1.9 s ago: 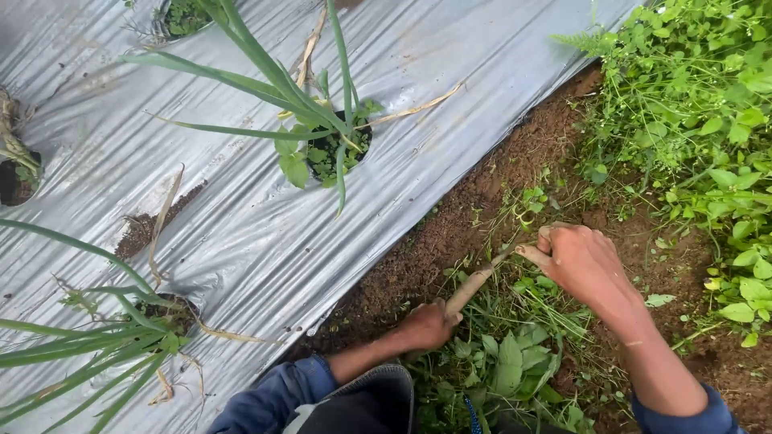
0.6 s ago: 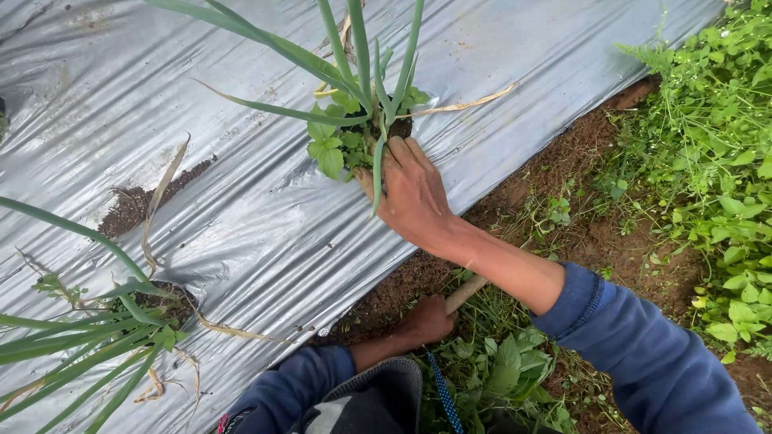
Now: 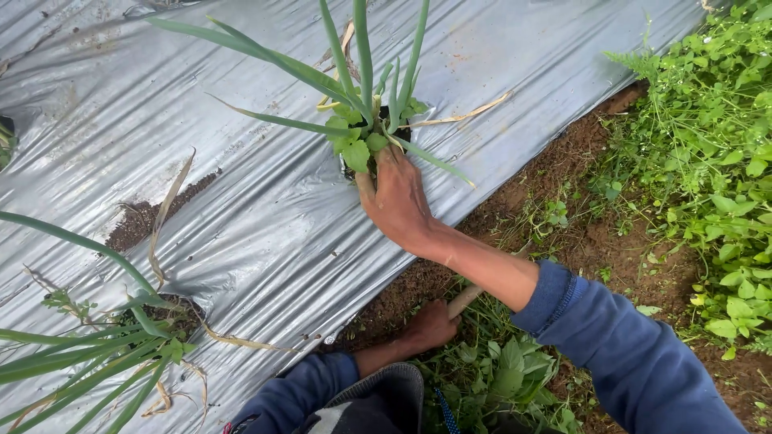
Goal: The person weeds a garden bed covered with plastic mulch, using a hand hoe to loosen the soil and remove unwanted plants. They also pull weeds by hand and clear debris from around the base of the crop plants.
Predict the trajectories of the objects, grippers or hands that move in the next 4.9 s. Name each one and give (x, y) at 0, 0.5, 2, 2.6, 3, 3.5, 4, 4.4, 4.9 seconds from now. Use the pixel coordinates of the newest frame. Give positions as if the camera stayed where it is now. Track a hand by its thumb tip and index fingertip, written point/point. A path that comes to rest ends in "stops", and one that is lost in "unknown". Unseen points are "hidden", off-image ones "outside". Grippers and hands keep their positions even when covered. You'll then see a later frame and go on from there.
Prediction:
wooden-handled sickle hoe: (470, 293) (468, 295) (479, 284) (485, 280) (462, 306) (489, 287) (486, 229) (715, 271) outside
broad-leaved weed clump: (353, 139) (336, 151) (413, 90) (489, 80) (406, 162) (553, 309) hidden hidden hidden
left hand: (459, 321)/(446, 317) (459, 320)/(446, 314) (461, 319)/(450, 318) (459, 320)/(446, 318) (470, 324)/(446, 315) (470, 326)/(456, 321) (463, 244)/(466, 218) (771, 254)/(737, 237) outside
right hand: (360, 167)/(368, 166) (356, 167)/(352, 161) (419, 132)/(432, 148) (470, 104)/(466, 83) (437, 159)/(423, 146) (556, 339)/(551, 310) outside outside outside

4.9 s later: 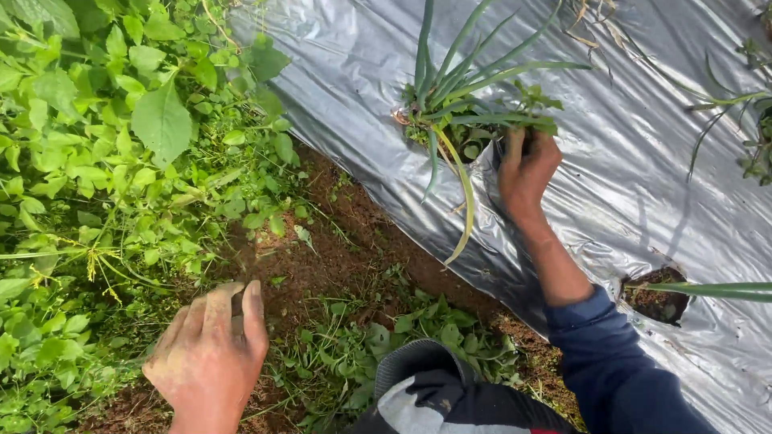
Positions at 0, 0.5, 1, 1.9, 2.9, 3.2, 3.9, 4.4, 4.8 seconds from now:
small leafy weed bunch: (531, 115) (483, 142) (477, 124) (487, 112) (471, 133) (463, 127) (453, 127) (459, 123) (527, 138)
left hand: (255, 279)/(240, 289) (280, 278)/(269, 284) (284, 261)/(270, 269) (281, 258)/(268, 255) (274, 255)/(258, 258) (272, 258)/(257, 255) (264, 260)/(248, 260) (266, 260)/(247, 260) (264, 251)/(247, 257)
right hand: (516, 123)/(509, 142) (488, 155)/(491, 160) (488, 140)/(490, 134) (497, 128)/(498, 109) (465, 153)/(474, 138) (474, 131)/(471, 127) (477, 142)/(483, 141) (460, 123)/(466, 128) (507, 141)/(511, 147)

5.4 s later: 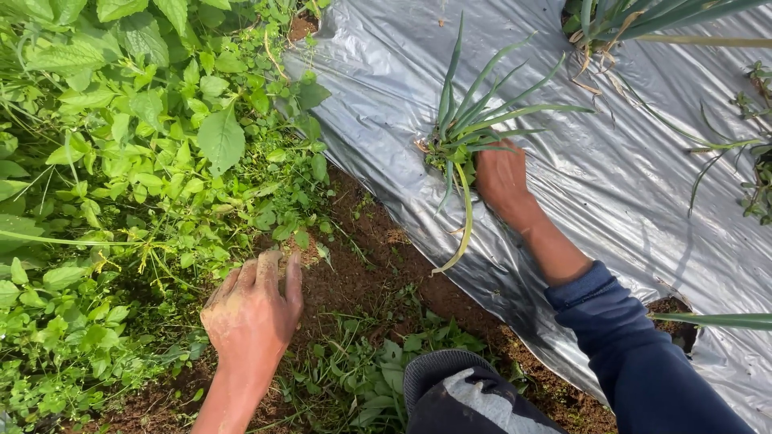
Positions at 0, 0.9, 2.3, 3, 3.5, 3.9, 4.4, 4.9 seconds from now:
small leafy weed bunch: (478, 163) (438, 315) hidden hidden hidden hidden hidden hidden
handful of tiny weed sprigs: hidden (470, 161) (499, 156) (509, 156) (485, 153) (495, 162) (496, 185) (497, 214)
left hand: (294, 252)/(280, 260) (292, 252)/(278, 254) (285, 248)/(275, 255) (280, 259)/(266, 282) (278, 259)/(264, 277) (274, 258)/(259, 279) (276, 256)/(263, 272) (276, 255)/(264, 269)
right hand: (495, 164)/(486, 173) (444, 315)/(443, 299) (493, 149)/(487, 136) (497, 137)/(495, 151) (470, 147)/(468, 134) (482, 154)/(478, 146) (488, 155)/(493, 159) (493, 201)/(475, 193)

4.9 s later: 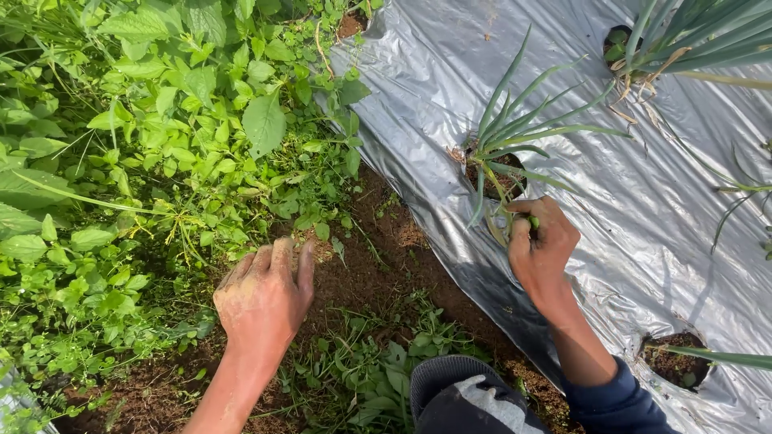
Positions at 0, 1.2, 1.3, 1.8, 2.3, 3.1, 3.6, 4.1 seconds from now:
handful of tiny weed sprigs: (532, 224) (541, 157) (516, 165) (501, 150) (550, 151) hidden hidden hidden
right hand: (523, 212)/(506, 203) (530, 143)/(509, 129) (516, 158)/(504, 146) (494, 146)/(491, 145) (536, 126)/(542, 156) (493, 160)/(491, 159) (468, 198)/(466, 187) (450, 155)/(457, 130)

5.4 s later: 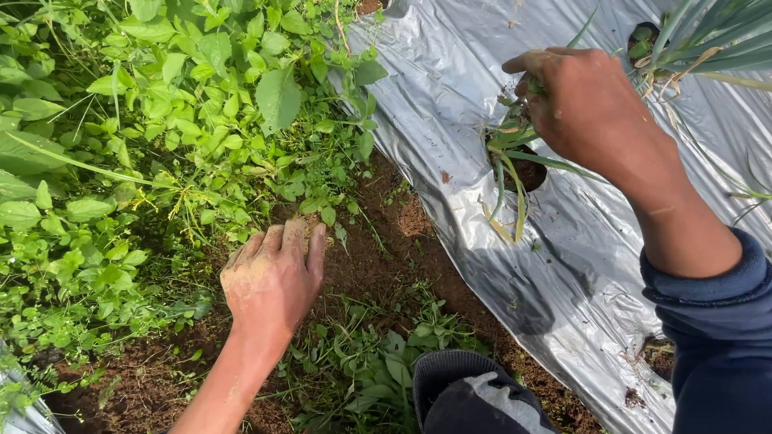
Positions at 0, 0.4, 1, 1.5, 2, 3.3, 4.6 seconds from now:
wooden-handled sickle hoe: hidden hidden hidden (230, 348) (242, 393) (229, 389) (166, 396)
handful of tiny weed sprigs: (533, 89) (585, 88) (580, 96) (427, 319) hidden hidden hidden
left hand: (317, 219)/(305, 230) (317, 216)/(307, 229) (297, 223)/(274, 236) (194, 382)/(230, 338) outside/(232, 409) (248, 400)/(248, 402) (179, 406)/(208, 410)
right hand: (543, 79)/(524, 48) (577, 104)/(557, 91) (571, 109)/(563, 103) (430, 319)/(430, 312) (408, 187)/(400, 193) (141, 284)/(145, 276) (131, 305)/(157, 284)

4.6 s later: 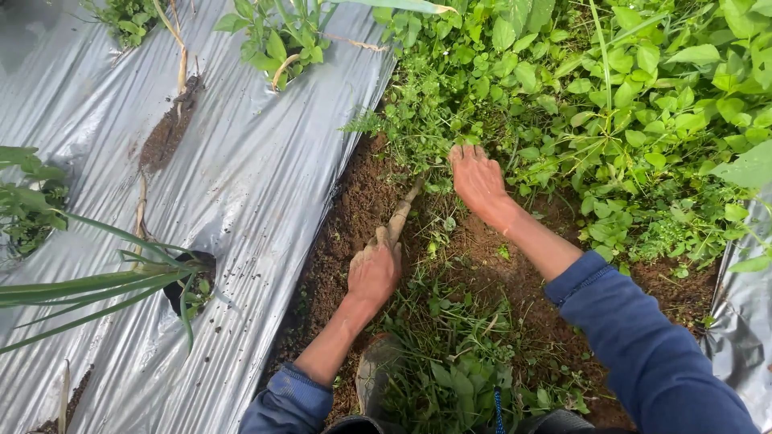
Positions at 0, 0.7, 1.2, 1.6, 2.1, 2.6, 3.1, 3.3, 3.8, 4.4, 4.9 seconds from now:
wooden-handled sickle hoe: (397, 222) (402, 263) (398, 278) (426, 246) (464, 93) (478, 102) (463, 100) (444, 127) (418, 220) (496, 181) (654, 140)
thin-stemmed weed tuft: (432, 151) (434, 177) (445, 227) (488, 328) hidden hidden hidden hidden hidden hidden hidden
long-stemmed leafy weed bundle: hidden hidden hidden hidden hidden (538, 99) (495, 95) (487, 111) (493, 153) (562, 246) (653, 242)
left hand: (405, 240)/(392, 258) (390, 284)/(392, 269) (389, 321)/(384, 321) (418, 289)/(409, 280) (445, 142)/(446, 137) (463, 119)/(466, 131) (452, 147)/(447, 156) (437, 163)/(433, 181) (418, 262)/(408, 269) (502, 219)/(482, 225) (688, 133)/(693, 117)
right hand: (455, 154)/(460, 158) (463, 192)/(450, 183) (466, 238)/(474, 244) (518, 308)/(521, 315) (554, 249)/(540, 245) (532, 152)/(537, 118) (522, 103)/(514, 104) (507, 114)/(502, 91) (493, 169)/(493, 176) (606, 250)/(599, 248) (751, 286)/(733, 247)

